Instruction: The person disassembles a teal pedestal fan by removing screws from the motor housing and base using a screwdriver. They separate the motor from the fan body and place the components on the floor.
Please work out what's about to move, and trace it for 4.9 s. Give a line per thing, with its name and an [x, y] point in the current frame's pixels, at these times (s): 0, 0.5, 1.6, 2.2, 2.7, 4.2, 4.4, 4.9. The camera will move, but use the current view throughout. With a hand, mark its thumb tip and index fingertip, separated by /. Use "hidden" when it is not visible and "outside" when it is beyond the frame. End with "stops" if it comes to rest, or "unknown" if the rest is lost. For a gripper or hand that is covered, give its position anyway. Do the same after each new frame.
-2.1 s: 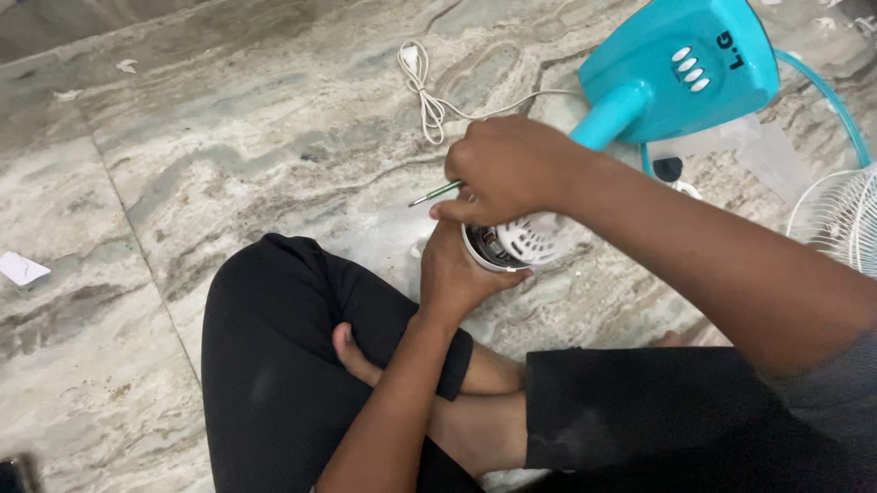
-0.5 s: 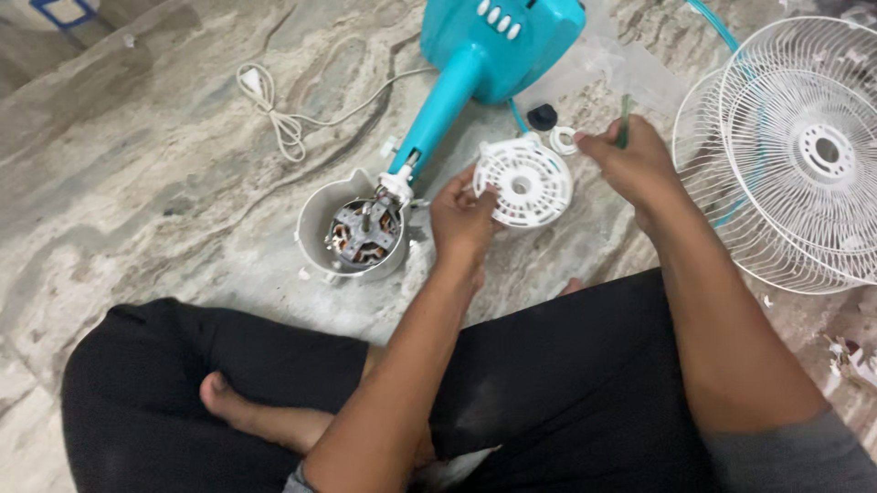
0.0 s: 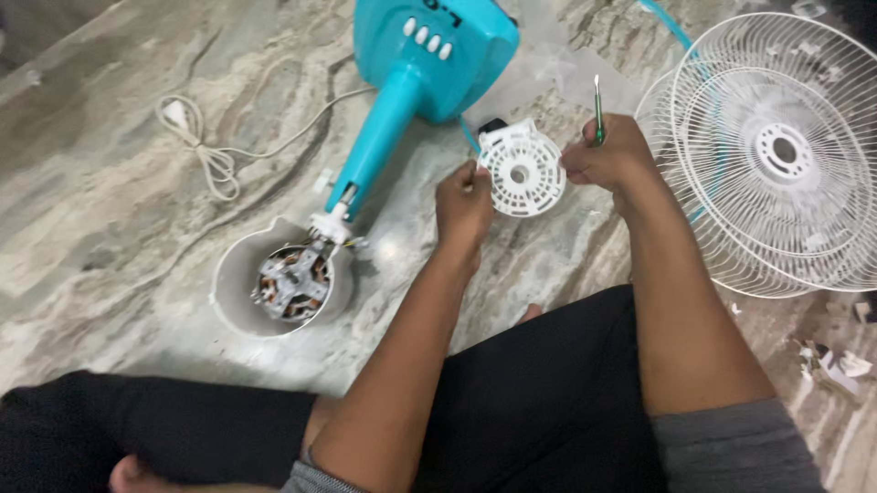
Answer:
green-handled screwdriver: [599, 120] [599, 137] [641, 104] [599, 112] [576, 126] [562, 101] [546, 105] [467, 184]
round white perforated motor cover: [519, 171] [546, 190] [578, 159] [547, 179] [544, 187] [557, 178] [566, 183] [566, 183]
left hand: [485, 164]/[498, 166] [531, 176]/[535, 198] [559, 187]/[548, 189] [549, 212]/[543, 215] [534, 216]/[517, 195] [546, 188]/[536, 158] [525, 173]/[523, 134] [339, 215]/[334, 187]
right hand: [562, 157]/[586, 140] [587, 172]/[590, 177] [614, 113]/[615, 136] [569, 139]/[587, 140] [561, 155]/[571, 153] [551, 131]/[553, 121] [544, 129]/[542, 122] [458, 200]/[455, 181]

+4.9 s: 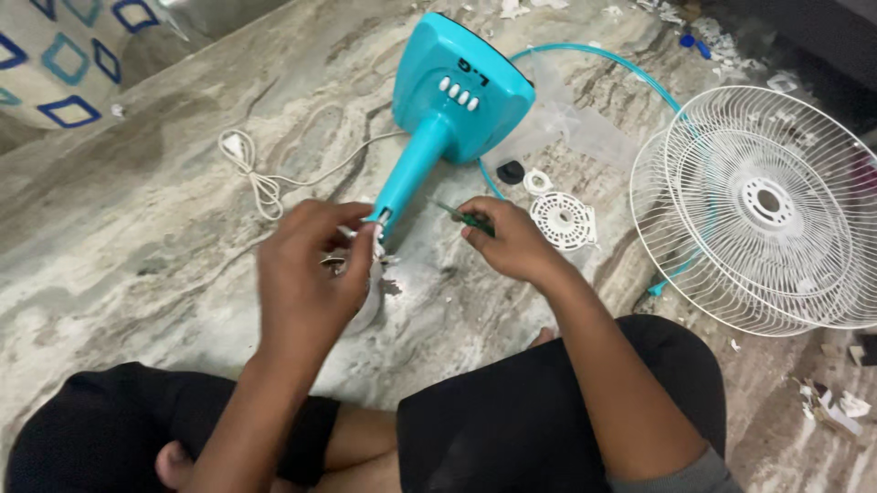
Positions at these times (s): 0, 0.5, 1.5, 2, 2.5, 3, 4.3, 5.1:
green-handled screwdriver: [469, 219] [410, 257] [379, 262] [381, 264] [374, 257] [395, 247] [366, 278] [374, 297]
white cup-shaped motor housing: [362, 299] [362, 299] [362, 299] [362, 299] [362, 299] [362, 299] [324, 321] [316, 303]
teal fan body with motor: [426, 142] [426, 142] [426, 142] [426, 142] [426, 142] [426, 142] [446, 179] [497, 215]
left hand: [370, 233]/[368, 211] [330, 289]/[326, 273] [317, 295]/[317, 276] [300, 297]/[312, 273] [307, 296]/[314, 275] [312, 300]/[310, 274] [311, 368]/[277, 281] [300, 360]/[269, 267]
right hand: [460, 232]/[459, 217] [391, 272]/[395, 264] [354, 279]/[366, 273] [353, 305]/[362, 279] [341, 278]/[371, 273] [368, 241]/[376, 237] [381, 276]/[356, 260] [379, 289]/[356, 266]

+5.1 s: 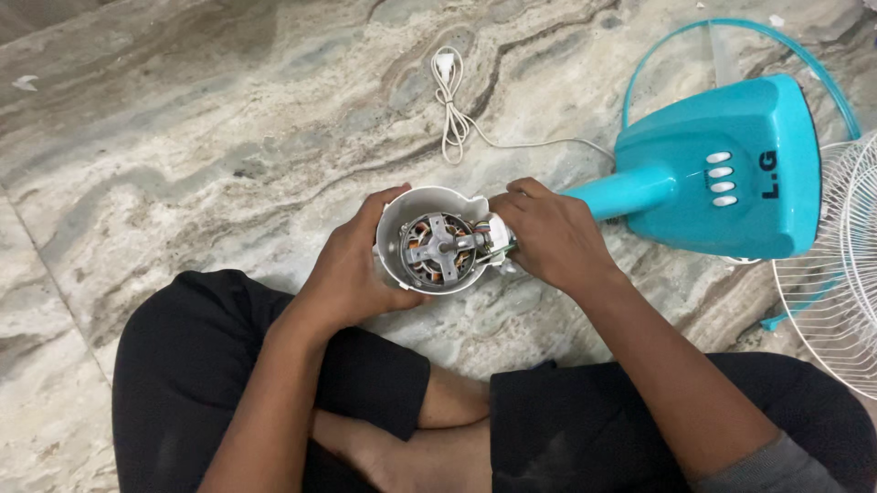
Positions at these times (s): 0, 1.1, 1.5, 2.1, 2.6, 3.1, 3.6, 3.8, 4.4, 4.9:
green-handled screwdriver: [499, 251] [518, 237] [530, 233] [525, 234] [521, 234] [524, 229] [546, 228] [550, 227] [566, 229] [571, 227]
white cup-shaped motor housing: [430, 242] [421, 242] [427, 240] [424, 239] [419, 236] [422, 232] [421, 234] [419, 231] [416, 224] [416, 223]
teal fan body with motor: [639, 189] [643, 208] [650, 210] [649, 210] [665, 203] [661, 208] [672, 219] [675, 218] [685, 217] [687, 216]
left hand: [428, 304]/[410, 194] [422, 299]/[401, 194] [415, 299]/[402, 191] [419, 293]/[404, 192] [415, 287]/[400, 190] [413, 296]/[393, 175] [421, 298]/[389, 193] [425, 292]/[391, 191] [422, 293]/[387, 186] [411, 285]/[382, 201]
right hand: [505, 244]/[488, 213] [519, 251]/[500, 217] [527, 251]/[507, 214] [525, 254]/[505, 215] [529, 248]/[508, 213] [530, 248]/[509, 213] [539, 253]/[523, 209] [542, 253]/[525, 207] [546, 248]/[534, 202] [550, 252]/[533, 202]

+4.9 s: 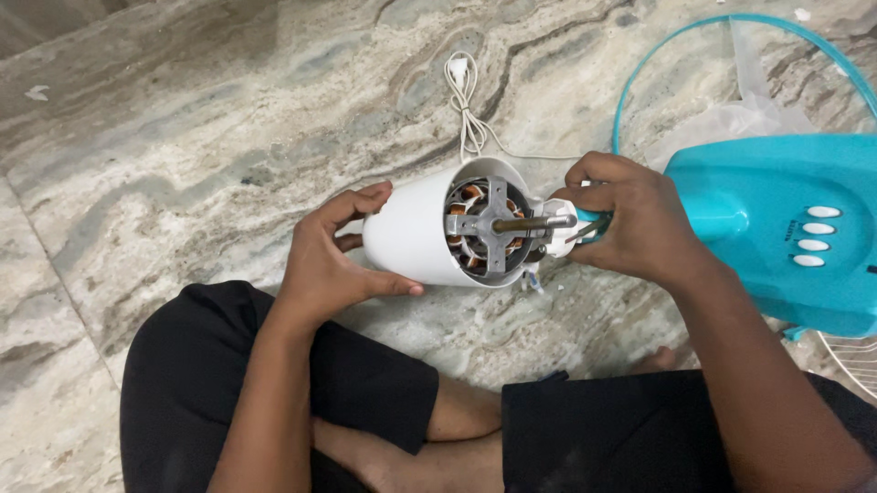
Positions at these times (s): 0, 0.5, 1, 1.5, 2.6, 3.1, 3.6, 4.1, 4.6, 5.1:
green-handled screwdriver: [588, 230] [587, 230] [577, 231] [548, 236] [510, 246] [517, 225] hidden hidden hidden hidden
white cup-shaped motor housing: [428, 227] [403, 231] [327, 192] [317, 153] [363, 136] [404, 95] [633, 107] outside outside outside
teal fan body with motor: [713, 218] [719, 211] [712, 216] [690, 214] [672, 235] [672, 240] [759, 248] [759, 248] [726, 246] [696, 289]
left hand: [423, 291]/[393, 204] [404, 297]/[386, 183] [344, 253]/[276, 166] [345, 226]/[259, 154] [400, 224]/[335, 147] [423, 197]/[349, 97] [555, 217]/[523, 68] [691, 230]/[662, 58] [622, 255]/[658, 223] [577, 288]/[626, 253]
right hand: [566, 256]/[548, 204] [564, 255]/[554, 200] [567, 255]/[549, 205] [544, 260]/[526, 221] [503, 280]/[511, 236] [511, 244]/[500, 218] [609, 216]/[693, 73] [797, 174]/outside outside outside

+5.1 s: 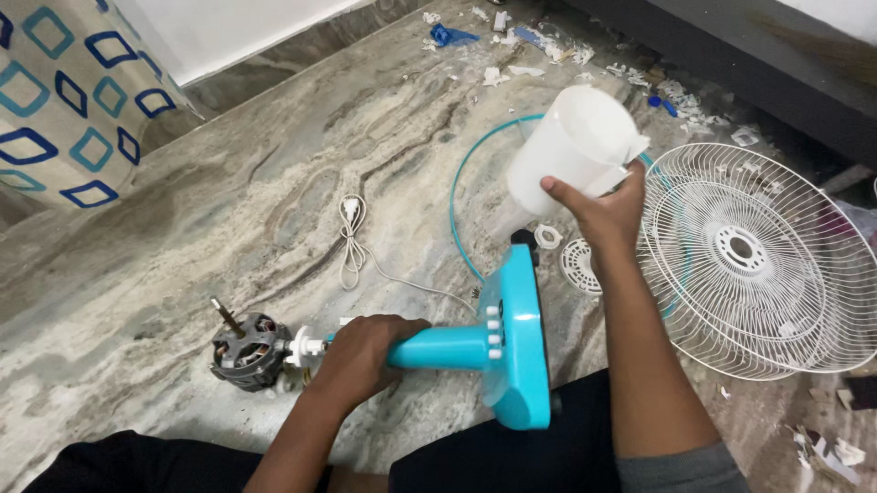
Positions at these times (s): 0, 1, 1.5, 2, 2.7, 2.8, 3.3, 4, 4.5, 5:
green-handled screwdriver: hidden [626, 227] [527, 191] [507, 179] [536, 195] [531, 191] [403, 325] [360, 372] [375, 384] [442, 330]
white cup-shaped motor housing: [575, 151] [581, 205] [496, 176] [491, 158] [492, 170] stops
teal fan body with motor: [458, 348] [413, 345] [410, 342] [409, 334] [410, 339] [408, 338] [396, 348] [396, 348] [375, 349] [383, 350]
left hand: [400, 369]/[430, 329] [354, 361]/[380, 327] [357, 361]/[378, 324] [357, 354]/[378, 316] [359, 371]/[371, 314] [357, 370]/[365, 314] [253, 344]/[243, 318] [204, 349]/[127, 294] [216, 382]/[188, 319] [211, 373]/[182, 315]
right hand: [546, 181]/[608, 149] [557, 235]/[617, 210] [472, 201]/[529, 190] [462, 184]/[526, 166] [506, 207]/[536, 187] [514, 206]/[532, 177] [391, 340]/[394, 303] [353, 378]/[349, 358] [354, 375]/[354, 350] [424, 333]/[431, 312]

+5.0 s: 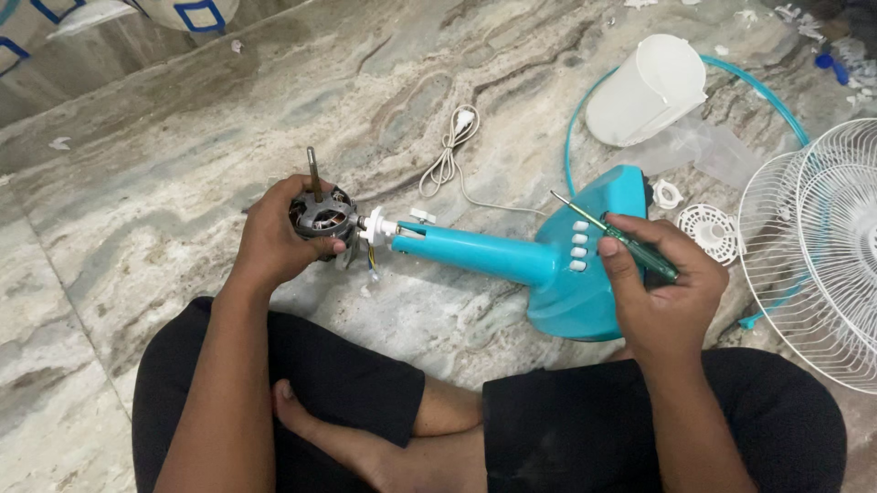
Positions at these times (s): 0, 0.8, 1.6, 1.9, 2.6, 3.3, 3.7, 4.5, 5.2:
green-handled screwdriver: [623, 241] [619, 246] [588, 246] [567, 252] [576, 241] [619, 225] [666, 225] [586, 234] [512, 241]
teal fan body with motor: [518, 260] [517, 265] [506, 255] [492, 248] [479, 244] [478, 249] [478, 249] [460, 237] [386, 206]
left hand: [345, 249]/[326, 188] [344, 244]/[319, 193] [330, 217]/[297, 143] [324, 206]/[312, 126] [310, 187]/[266, 122] [373, 226]/[364, 215] [446, 266]/[430, 242] [498, 317]/[484, 242] [414, 286]/[392, 212]
right hand: [601, 241]/[613, 221] [596, 242]/[606, 225] [566, 239]/[579, 220] [545, 243]/[559, 225] [553, 236]/[565, 217] [627, 231]/[629, 209] [680, 231]/[677, 213] [579, 247]/[580, 227] [510, 267]/[507, 244]

